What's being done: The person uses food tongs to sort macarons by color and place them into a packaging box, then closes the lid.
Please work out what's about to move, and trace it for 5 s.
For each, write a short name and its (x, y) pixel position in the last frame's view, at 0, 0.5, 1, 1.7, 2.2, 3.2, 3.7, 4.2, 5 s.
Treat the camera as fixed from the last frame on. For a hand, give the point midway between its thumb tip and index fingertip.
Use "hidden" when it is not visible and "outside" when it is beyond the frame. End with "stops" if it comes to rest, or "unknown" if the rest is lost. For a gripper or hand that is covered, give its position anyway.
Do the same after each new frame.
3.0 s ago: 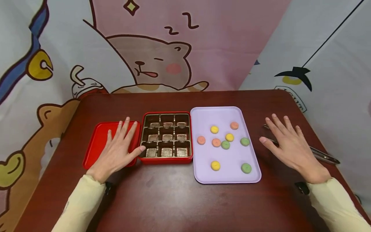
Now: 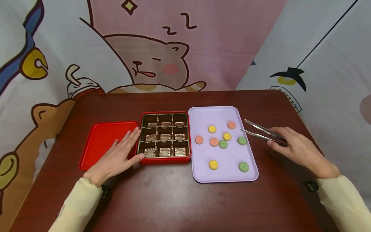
metal food tongs: (277, 137) (260, 139) (238, 140) (234, 140) (232, 142) (231, 141) (231, 140) (234, 138) (207, 142)
pink macaron: (199, 139) (199, 139) (199, 139) (199, 139) (199, 139) (199, 139) (199, 139) (198, 134) (169, 142)
right hand: (274, 139) (257, 140) (237, 144) (236, 143) (233, 145) (234, 145) (235, 145) (234, 141) (209, 144)

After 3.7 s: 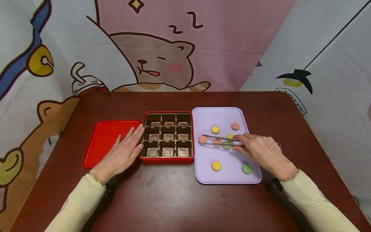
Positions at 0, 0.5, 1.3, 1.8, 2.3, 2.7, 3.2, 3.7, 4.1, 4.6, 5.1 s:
metal food tongs: (235, 142) (239, 140) (212, 142) (191, 146) (182, 144) (184, 144) (219, 138) (248, 135) (268, 135) (274, 135) (274, 137)
pink macaron: (202, 139) (201, 135) (172, 142) (155, 148) (150, 148) (151, 154) stops
right hand: (239, 146) (239, 143) (213, 145) (194, 146) (187, 145) (189, 144) (220, 140) (250, 139) (269, 138) (275, 140) (277, 141)

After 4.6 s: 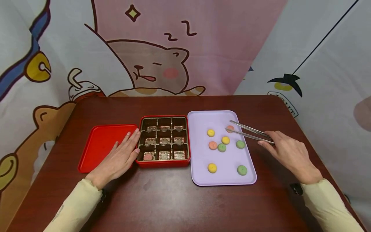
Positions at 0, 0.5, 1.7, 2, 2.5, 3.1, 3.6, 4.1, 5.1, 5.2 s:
metal food tongs: (266, 137) (267, 138) (264, 139) (264, 139) (261, 137) (253, 137) (240, 136) (224, 133) (189, 133) (188, 133)
pink macaron: (230, 129) (230, 129) (230, 130) (230, 128) (225, 126) (215, 126) (201, 127) (183, 127) (151, 136) (150, 137)
right hand: (268, 141) (269, 142) (266, 144) (266, 143) (264, 142) (256, 141) (242, 140) (225, 136) (191, 136) (189, 135)

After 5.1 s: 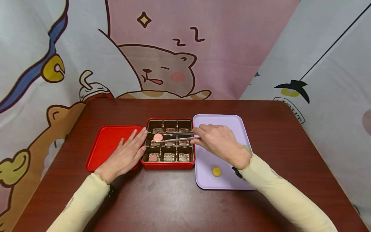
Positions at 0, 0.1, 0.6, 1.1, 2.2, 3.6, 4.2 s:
metal food tongs: (195, 135) (193, 135) (187, 136) (193, 133) (248, 140) (254, 152) (254, 150)
right hand: (196, 138) (195, 138) (192, 137) (196, 135) (251, 144) (258, 155) (259, 153)

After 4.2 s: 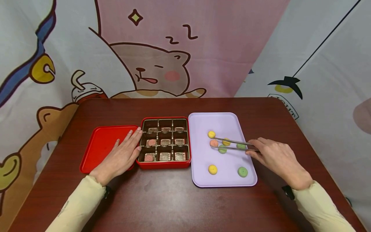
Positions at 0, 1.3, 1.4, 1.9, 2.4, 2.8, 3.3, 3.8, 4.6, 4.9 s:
metal food tongs: (249, 147) (250, 145) (250, 145) (249, 145) (248, 144) (247, 143) (245, 141) (241, 138) (233, 135) (229, 132)
pink macaron: (214, 143) (215, 141) (215, 141) (214, 141) (212, 139) (210, 137) (207, 134) (202, 132) (193, 129) (189, 128)
right hand: (254, 150) (254, 149) (254, 149) (253, 149) (250, 149) (251, 147) (247, 145) (244, 142) (234, 137) (230, 135)

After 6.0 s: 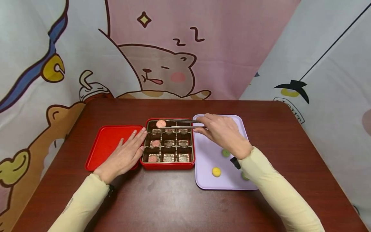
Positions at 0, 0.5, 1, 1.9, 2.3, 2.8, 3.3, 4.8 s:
metal food tongs: (198, 124) (190, 124) (187, 124) (200, 120) (217, 124) (237, 135) (250, 145) (258, 170)
pink macaron: (161, 124) (155, 125) (156, 126) (157, 131) stops
right hand: (200, 127) (191, 126) (189, 126) (202, 123) (219, 129) (239, 138) (253, 149) (259, 174)

